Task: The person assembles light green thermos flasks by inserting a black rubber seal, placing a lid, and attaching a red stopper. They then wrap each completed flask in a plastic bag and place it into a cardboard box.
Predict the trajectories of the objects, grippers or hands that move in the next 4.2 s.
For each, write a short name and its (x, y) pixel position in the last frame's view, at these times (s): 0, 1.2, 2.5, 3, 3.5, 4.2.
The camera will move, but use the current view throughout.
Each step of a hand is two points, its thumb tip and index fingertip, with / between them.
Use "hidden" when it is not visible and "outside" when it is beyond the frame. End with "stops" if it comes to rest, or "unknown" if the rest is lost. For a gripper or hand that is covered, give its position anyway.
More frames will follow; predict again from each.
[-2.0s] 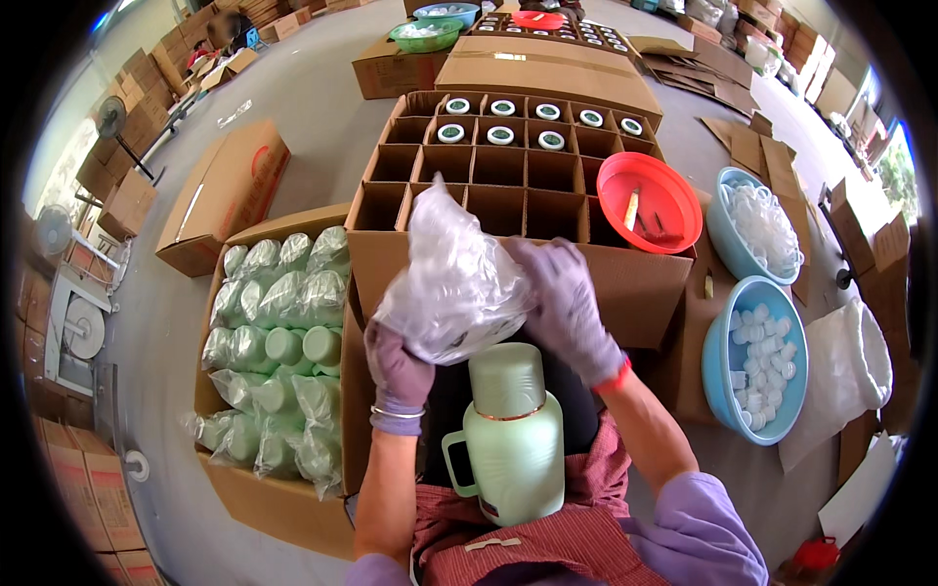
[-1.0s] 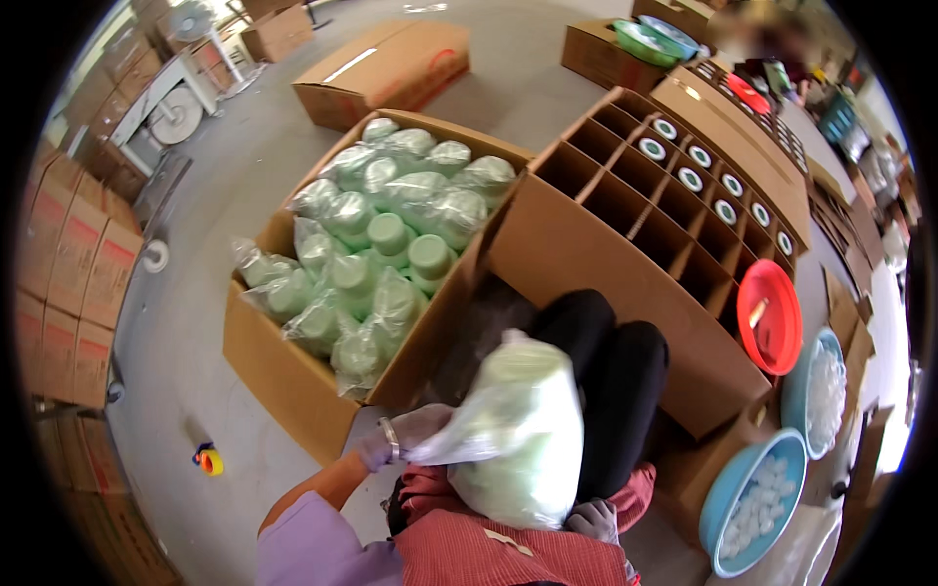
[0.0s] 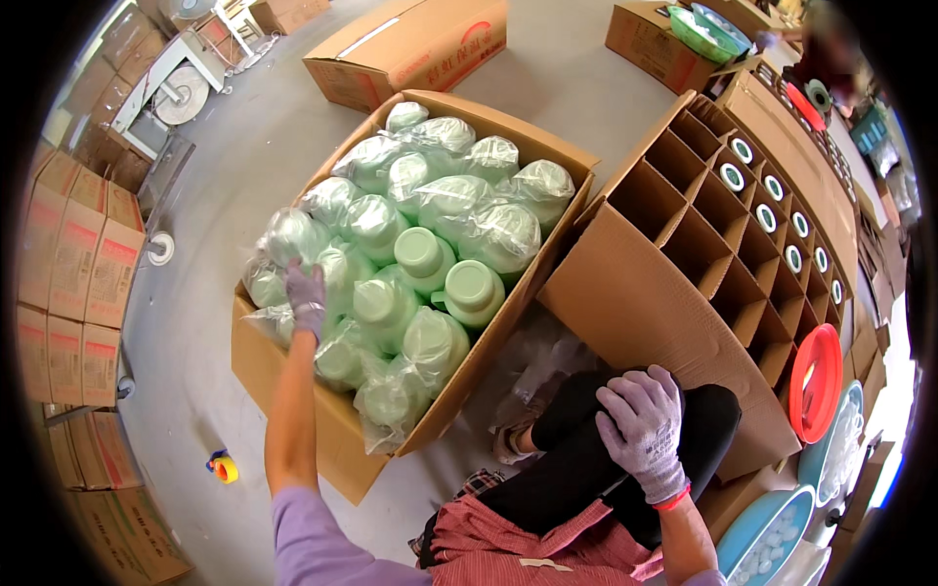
light green thermos flask: (296, 246) (329, 215) stops
clear plastic bag: (290, 239) (326, 210) stops
light green thermos flask: (473, 302) (612, 556) (647, 551) (767, 452) (709, 429) (695, 429)
light green cup lid: (472, 287) (645, 486) (816, 374) (828, 386) stops
wooden-handled knife: (809, 375) (809, 375) (774, 362) (768, 443) (665, 487) (620, 533)
left hand: (312, 262)/(303, 256) (638, 453)/(663, 431) (664, 529)/(660, 478) (687, 504)/(783, 456) (668, 479)/(719, 470) (659, 475)/(688, 475)
right hand: (606, 415)/(608, 397) (644, 563)/(692, 510) (794, 349)/(798, 344) (777, 475)/(789, 445) (685, 520)/(692, 513) (649, 527)/(627, 539)

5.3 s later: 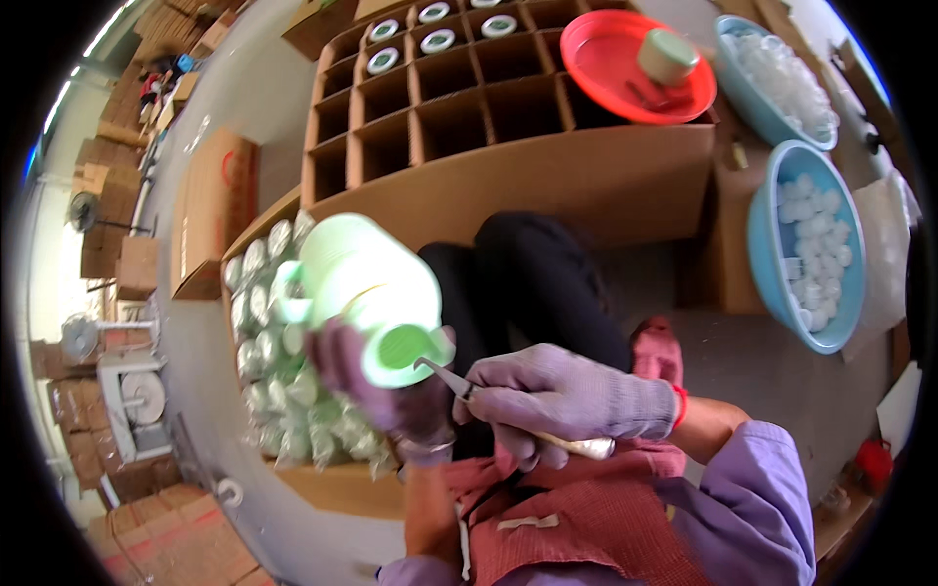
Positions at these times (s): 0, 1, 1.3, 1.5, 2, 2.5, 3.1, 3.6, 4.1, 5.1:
light green thermos flask: (369, 293) (510, 389) (515, 390) (526, 369) (526, 369) (526, 369) (526, 369) (526, 369) (526, 369) (426, 412)
wooden-handled knife: (513, 415) (615, 66) stops
green base cap with black center: hidden (485, 345) (489, 340) (492, 331) (394, 232) (478, 95) stops
silver glass flask liner: (498, 29) (498, 29) (498, 29) (498, 29) (498, 29) (498, 29) (513, 28) (363, 161) (413, 262) (440, 394)
left hand: (437, 338)/(348, 325) (360, 369)/(385, 344) (382, 363)/(419, 325) (357, 419)/(389, 358) (357, 261)/(401, 224) (473, 296)/(479, 248) (500, 276)/(513, 236) (349, 201)/(408, 156) (369, 243)/(384, 199) (440, 431)/(418, 401)
right hand: (479, 402)/(477, 425) (563, 285)/(557, 260) (570, 318)/(553, 273) (578, 300)/(565, 249) (430, 261)/(379, 201) (469, 114)/(482, 77) (508, 22)/(504, 4) (435, 158)/(358, 117) (556, 278)/(516, 252) (455, 463)/(381, 366)

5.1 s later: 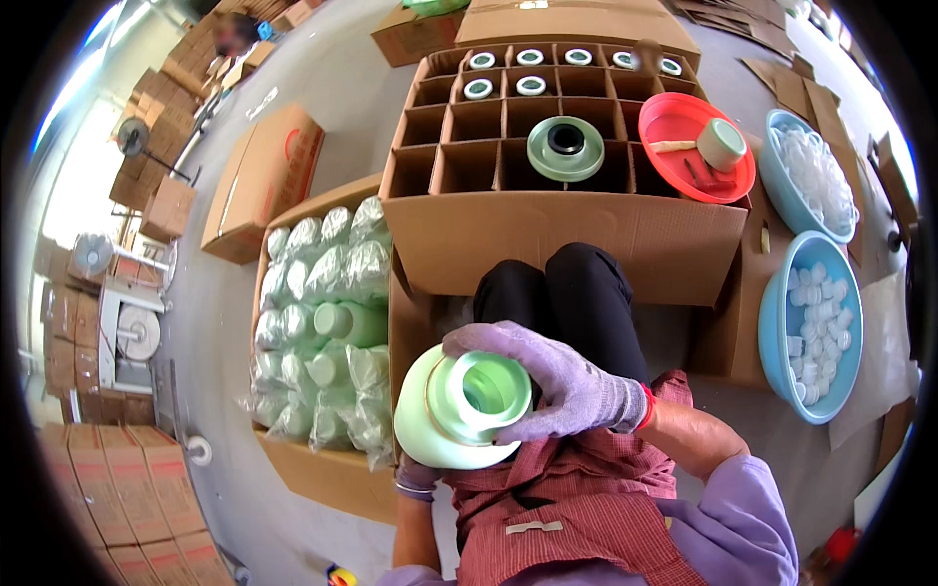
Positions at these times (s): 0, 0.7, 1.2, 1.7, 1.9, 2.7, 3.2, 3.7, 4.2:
light green thermos flask: (457, 410) (462, 409) (471, 367) (545, 404) (551, 398) (551, 397) (551, 397) (552, 417) (605, 440)
green base cap with black center: (566, 148) (566, 148) (566, 148) (559, 148) (571, 153) (503, 238) (535, 337) (543, 366) (667, 421)
silver glass flask liner: (484, 390) (481, 394) (503, 352) (542, 374) (552, 369) (546, 378) hidden hidden hidden
left hand: (453, 437)/(439, 405) (452, 416)/(444, 382) (420, 382)/(427, 350) (536, 395)/(530, 367) (550, 382)/(547, 354) (454, 252)/(498, 222) (528, 366)/(531, 322) (543, 410)/(537, 353) (561, 404)/(573, 403)
right hand: (497, 446)/(458, 345) (508, 449)/(466, 336) (517, 402)/(518, 285) (582, 203)/(556, 177) (575, 163)/(549, 152) (529, 278)/(510, 220) (586, 274)/(576, 263) (534, 360)/(511, 329) (667, 426)/(694, 397)

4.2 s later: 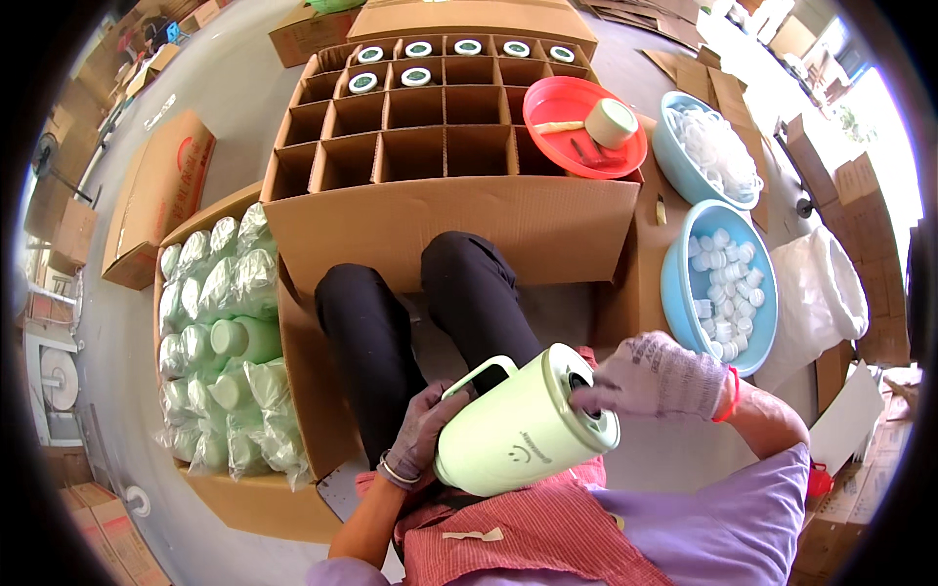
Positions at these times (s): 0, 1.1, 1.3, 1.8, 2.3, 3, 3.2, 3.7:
light green thermos flask: (520, 425) (486, 334) (502, 318) (478, 281) (369, 321) (389, 339) (402, 327) (362, 330)
green base cap with black center: (582, 397) (611, 311) (644, 298) (607, 246) (413, 279) (471, 311) (525, 318) (418, 313)
small red tool: (596, 160) (596, 160) (596, 160) (596, 160) (597, 156) (477, 268) (524, 310) (468, 332)
left hand: (466, 394)/(479, 392) (418, 303)/(438, 301) (446, 319)/(455, 299) (406, 277)/(409, 259) (302, 296)/(313, 285) (329, 287)/(347, 297) (356, 342)/(354, 322) (300, 308)/(300, 297)
right hand: (582, 402)/(607, 371) (578, 267)/(553, 227) (574, 272)/(534, 238) (541, 215)/(514, 196) (592, 139)/(586, 140) (470, 311)/(476, 308) (488, 289)/(495, 306) (458, 332)/(445, 322)

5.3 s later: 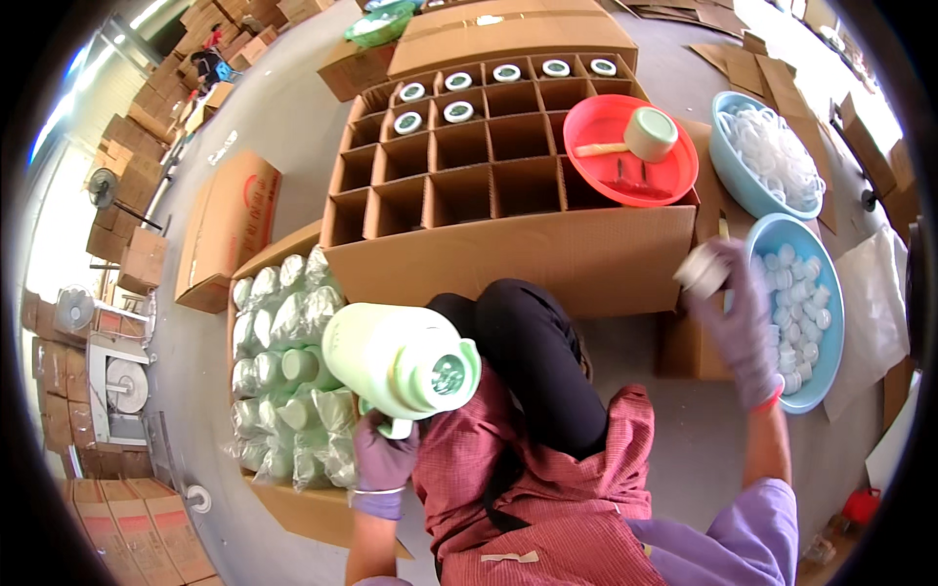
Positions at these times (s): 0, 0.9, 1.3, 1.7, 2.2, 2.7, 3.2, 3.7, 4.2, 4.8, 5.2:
light green thermos flask: (396, 359) (386, 345) (387, 313) (399, 297) (382, 326) (508, 454) (510, 445) stops
light green cup lid: (651, 133) (651, 133) (651, 133) (650, 132) (492, 274) (482, 399) (486, 381) stops
white stopper: (702, 271) (447, 331) (475, 294) (487, 277) hidden hidden hidden hidden hidden hidden hidden
clear plastic bag: hidden hidden hidden hidden hidden hidden (429, 365) (360, 364) (392, 206) (454, 185) (451, 239)
left hand: (376, 413)/(384, 398) (399, 409)/(413, 382) (388, 373)/(405, 364) (393, 356)/(404, 346) (411, 387)/(407, 366) (455, 465)/(457, 442) (407, 372)/(405, 377) (320, 350)/(330, 330) (318, 293)/(350, 257) (413, 261)/(382, 220) (394, 300)/(401, 283)
right hand: (697, 296)/(710, 255) (428, 363)/(419, 288) (507, 242)/(501, 180) (630, 138)/(637, 98) (484, 273)/(476, 229) (477, 400)/(446, 385) (469, 318)/(457, 307) (422, 333)/(399, 291) (430, 172)/(423, 196) (508, 100)/(519, 94) (515, 239)/(512, 195)

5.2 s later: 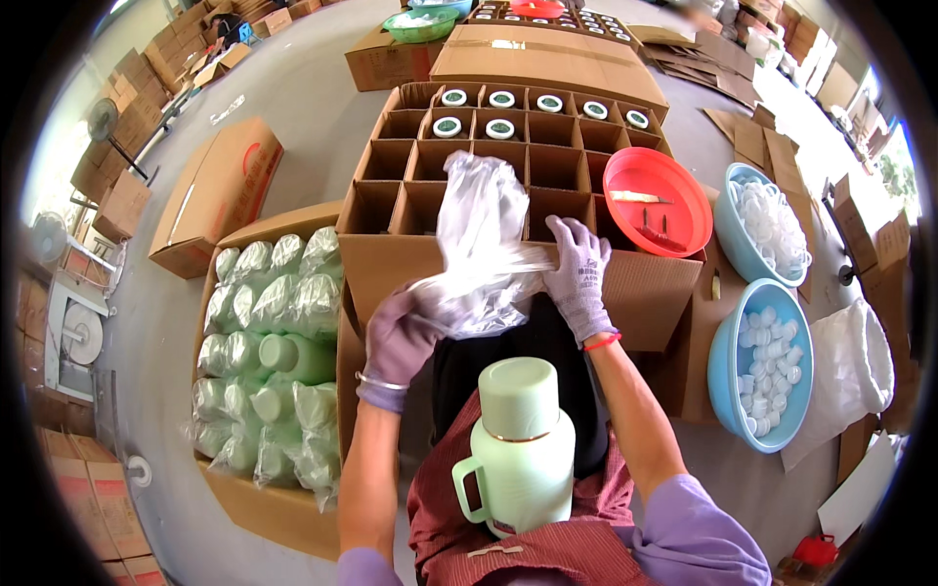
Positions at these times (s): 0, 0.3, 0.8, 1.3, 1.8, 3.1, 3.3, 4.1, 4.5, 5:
light green thermos flask: (522, 466) (522, 466) (522, 466) (368, 489) (296, 359) (320, 357) stops
light green cup lid: (519, 397) (519, 397) (519, 397) (424, 478) hidden hidden hidden hidden hidden hidden
wooden-handled knife: (636, 196) (636, 196) (636, 196) (636, 196) (636, 196) (636, 196) (643, 189) (669, 157) (578, 317) (539, 392)
clear plastic bag: (479, 252) (458, 341) (513, 440) (378, 492) (290, 355) (317, 353) stops
light green thermos flask: (303, 357) (303, 357) (303, 357) (303, 357) hidden (290, 363) (286, 360) (407, 375) (413, 384) (431, 364)
light green cup lid: (278, 352) (278, 352) (278, 352) (278, 352) hidden (389, 207) (608, 169) (644, 183) (664, 193) (664, 193)
left hand: (417, 303)/(427, 286) (428, 429)/(445, 415) (453, 487)/(454, 456) (396, 525)/(397, 501) (329, 380)/(321, 378) (299, 364)/(287, 369) (282, 354)/(270, 368) (379, 418)/(289, 314) (397, 433)/(340, 322) (477, 411)/(445, 352)
right hand: (538, 264)/(546, 221) (572, 361)/(578, 348) (585, 515)/(574, 511) (455, 477)/(443, 462) (325, 345)/(303, 312) (399, 245)/(411, 234) (600, 194)/(610, 184) (652, 156)/(657, 153) (604, 324)/(602, 307) (557, 410)/(547, 379)

